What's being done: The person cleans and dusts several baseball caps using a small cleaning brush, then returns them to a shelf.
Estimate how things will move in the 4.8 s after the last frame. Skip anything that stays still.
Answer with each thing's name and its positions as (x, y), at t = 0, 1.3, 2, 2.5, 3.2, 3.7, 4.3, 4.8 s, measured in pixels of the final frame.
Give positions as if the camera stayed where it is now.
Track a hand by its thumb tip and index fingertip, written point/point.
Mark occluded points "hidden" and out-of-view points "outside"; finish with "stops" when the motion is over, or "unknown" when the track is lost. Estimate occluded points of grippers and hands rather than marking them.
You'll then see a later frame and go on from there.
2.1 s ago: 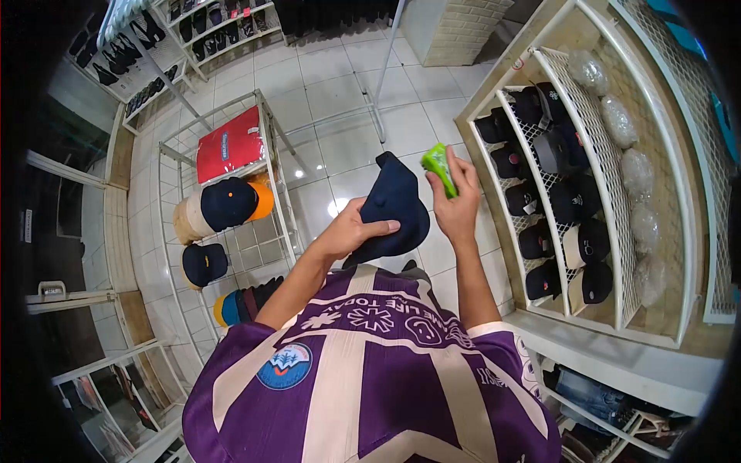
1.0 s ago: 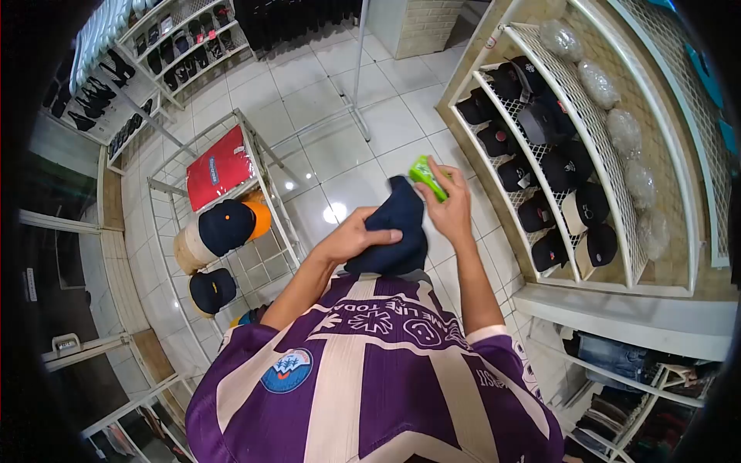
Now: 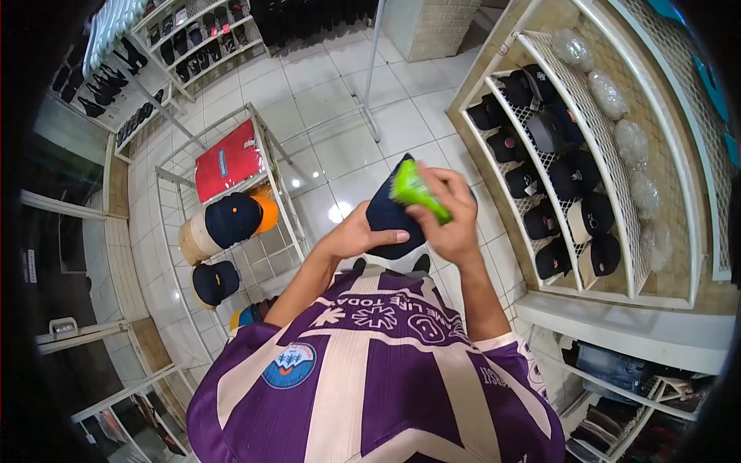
navy baseball cap with red logo: (394, 214) (392, 194) (376, 197) (376, 170) (388, 222) (378, 173) (393, 172) (396, 208)
small green cleaning brush: (417, 191) (444, 183) (413, 191) (375, 206) (386, 169) (372, 222) (397, 194) (447, 176)
left hand: (405, 241)/(408, 213) (394, 219)/(395, 191) (372, 200)/(377, 195) (354, 169)/(371, 176) (381, 186)/(392, 197) (353, 166)/(371, 179) (371, 167)/(387, 181) (379, 183)/(391, 173)
right hand: (407, 209)/(419, 167) (438, 192)/(446, 164) (405, 208)/(412, 172) (372, 226)/(369, 193) (377, 190)/(382, 152) (377, 240)/(362, 210) (388, 211)/(393, 177) (438, 189)/(446, 155)

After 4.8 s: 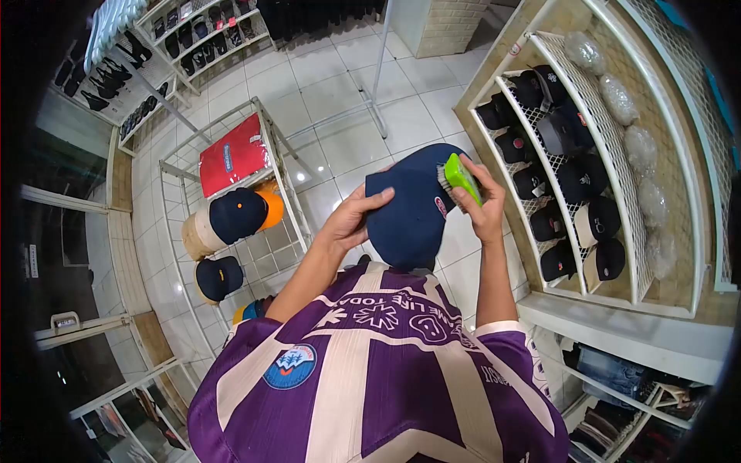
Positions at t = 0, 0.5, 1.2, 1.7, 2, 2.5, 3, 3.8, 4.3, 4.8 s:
navy baseball cap with red logo: (408, 211) (406, 227) (413, 248) (463, 221) (499, 229) (501, 229) (523, 239) (530, 245) (536, 248) (535, 254)
small green cleaning brush: (460, 179) (444, 168) (419, 193) (503, 161) (525, 169) (514, 203) (534, 198) (537, 193) (548, 217) (541, 225)
left hand: (392, 186)/(403, 175) (402, 201)/(412, 196) (419, 249)/(427, 210) (462, 204)/(462, 201) (483, 207)/(490, 212) (469, 225)/(497, 208) (508, 248)/(500, 240) (518, 253)/(510, 237) (523, 249)/(518, 237) (517, 241)/(513, 237)
right hand: (451, 192)/(460, 158) (428, 189)/(435, 154) (410, 217)/(409, 178) (490, 175)/(501, 140) (516, 181)/(527, 151) (511, 216)/(512, 188) (542, 208)/(522, 183) (536, 210)/(531, 178) (550, 231)/(543, 204) (542, 241)/(537, 212)

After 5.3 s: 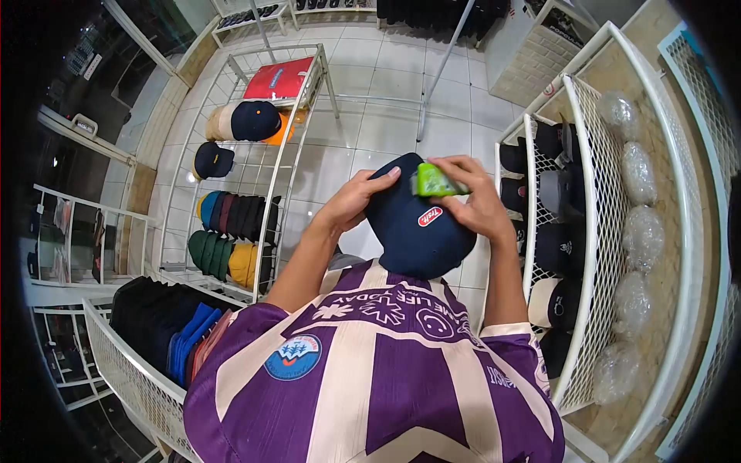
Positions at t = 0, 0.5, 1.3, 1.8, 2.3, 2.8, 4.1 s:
navy baseball cap with red logo: (419, 220) (426, 204) (426, 224) (433, 207) (434, 196) (437, 172) (429, 210)
small green cleaning brush: (437, 182) (390, 224) (425, 176) (476, 170) (516, 192) (499, 192) (456, 169)
left hand: (400, 167)/(408, 184) (409, 170)/(415, 184) (409, 190)/(414, 187) (401, 188)/(407, 183) (402, 166)/(411, 169) (383, 154)/(400, 169) (411, 192)/(402, 194)
right hand: (438, 199)/(429, 162) (406, 241)/(381, 214) (424, 195)/(421, 152) (470, 181)/(478, 152) (480, 196)/(523, 165) (480, 186)/(477, 184) (446, 166)/(470, 159)

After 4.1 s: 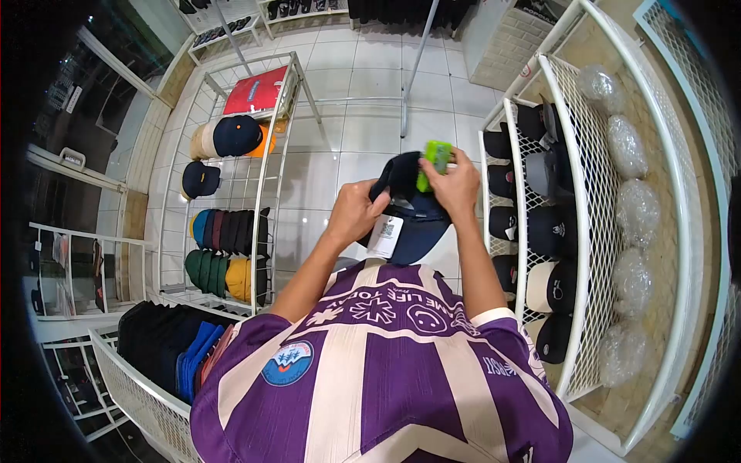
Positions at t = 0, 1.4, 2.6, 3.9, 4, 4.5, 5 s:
navy baseball cap with red logo: (409, 208) (412, 198) (395, 152) (413, 201) (414, 201) (398, 173) (364, 182)
small green cleaning brush: (433, 163) (422, 158) (437, 164) (442, 147) (440, 148) (424, 125) (379, 125)
left hand: (388, 192)/(380, 195) (392, 181)/(387, 181) (369, 164)/(358, 157) (393, 215)/(403, 167) (394, 216)/(403, 169) (379, 201)/(390, 145) (337, 207)/(338, 144)
right hand: (422, 161)/(447, 151) (413, 153)/(439, 150) (437, 158)/(456, 150) (428, 150)/(456, 131) (418, 155)/(445, 137) (407, 125)/(437, 106) (358, 129)/(392, 98)

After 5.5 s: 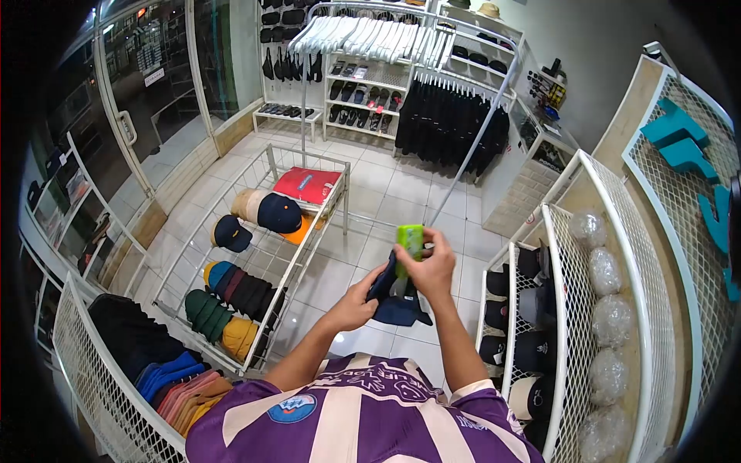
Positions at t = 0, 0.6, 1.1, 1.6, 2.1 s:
navy baseball cap with red logo: (396, 292) (364, 260) (343, 216) (325, 239) (322, 239)
small green cleaning brush: (409, 247) (379, 226) (368, 211) (339, 215) (345, 216)
left hand: (373, 303)/(388, 266) (349, 269)/(360, 243) (324, 228)/(334, 210) (333, 212)/(343, 214) (325, 212)/(331, 211)
right hand: (399, 247)/(421, 233) (369, 222)/(392, 208) (365, 209)/(372, 196) (334, 220)/(346, 204) (339, 223)/(351, 200)

